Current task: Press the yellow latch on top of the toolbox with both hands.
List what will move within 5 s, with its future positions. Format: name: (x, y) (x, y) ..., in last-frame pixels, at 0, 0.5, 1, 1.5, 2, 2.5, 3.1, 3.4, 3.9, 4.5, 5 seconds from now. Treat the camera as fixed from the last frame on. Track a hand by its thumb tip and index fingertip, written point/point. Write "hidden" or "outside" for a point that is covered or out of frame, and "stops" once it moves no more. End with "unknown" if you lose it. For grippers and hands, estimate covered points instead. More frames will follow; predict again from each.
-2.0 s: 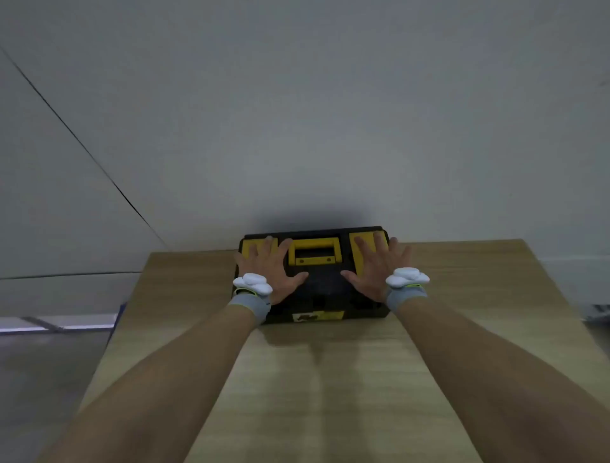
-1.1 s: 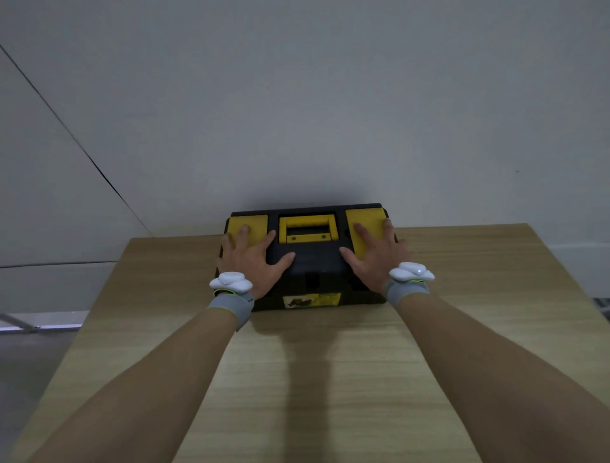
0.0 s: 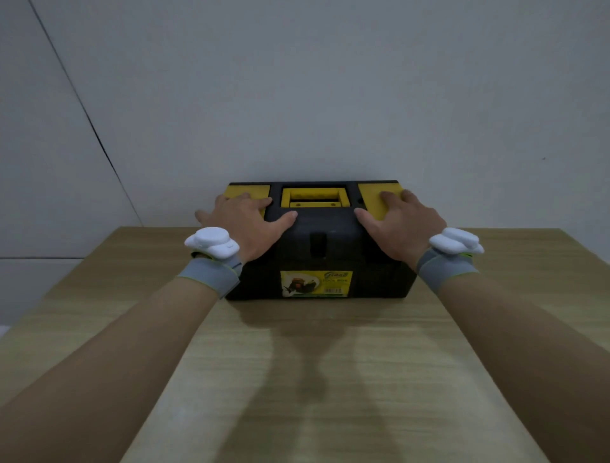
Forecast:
left hand: (294, 211)/(267, 200) (293, 212)/(259, 201) (293, 216)/(256, 206) (294, 215)/(257, 203) (295, 213)/(257, 201) (295, 214)/(256, 200) (287, 216)/(259, 200) (288, 233)/(256, 210) (287, 246)/(253, 211) (268, 252)/(245, 215) (263, 248)/(240, 217)
right hand: (360, 207)/(384, 198) (362, 207)/(388, 193) (364, 211)/(389, 198) (368, 209)/(394, 195) (369, 206)/(394, 192) (369, 207)/(394, 192) (373, 208)/(395, 211) (383, 208)/(389, 223) (382, 222)/(388, 213) (374, 246)/(385, 212) (374, 239)/(387, 209)

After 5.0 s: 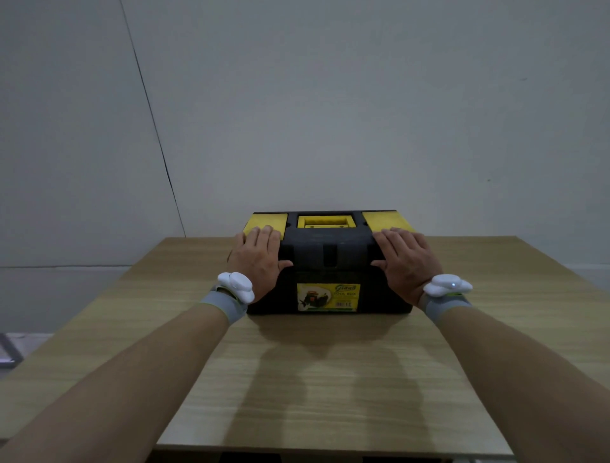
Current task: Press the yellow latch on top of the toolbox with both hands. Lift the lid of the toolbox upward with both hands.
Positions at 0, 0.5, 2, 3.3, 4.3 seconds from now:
black and yellow toolbox: (329, 263) (330, 260) (327, 234) stops
left hand: (284, 263)/(266, 239) (284, 217)/(269, 206) (265, 172)/(221, 153) (244, 197)/(241, 204) (240, 199)/(237, 205)
right hand: (375, 255)/(384, 232) (379, 220)/(386, 201) (358, 165)/(345, 147) (359, 151)/(348, 137) (378, 209)/(378, 177)

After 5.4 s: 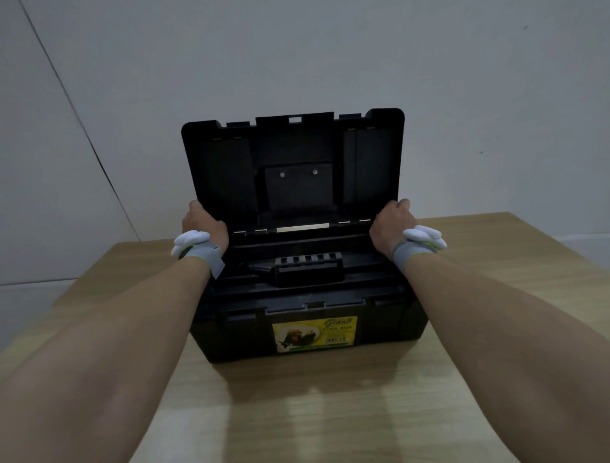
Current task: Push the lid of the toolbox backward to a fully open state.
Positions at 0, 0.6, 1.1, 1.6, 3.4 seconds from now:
black and yellow toolbox: (305, 244) (304, 248) (305, 263) (307, 277) (311, 287)
left hand: (208, 221)/(205, 216) (213, 223)/(207, 221) (214, 227)/(214, 232) (214, 228)/(208, 232) unknown
right hand: (384, 220)/(391, 214) (387, 221)/(386, 214) (385, 217)/(388, 215) (385, 216)/(388, 216) (385, 224)/(385, 226)

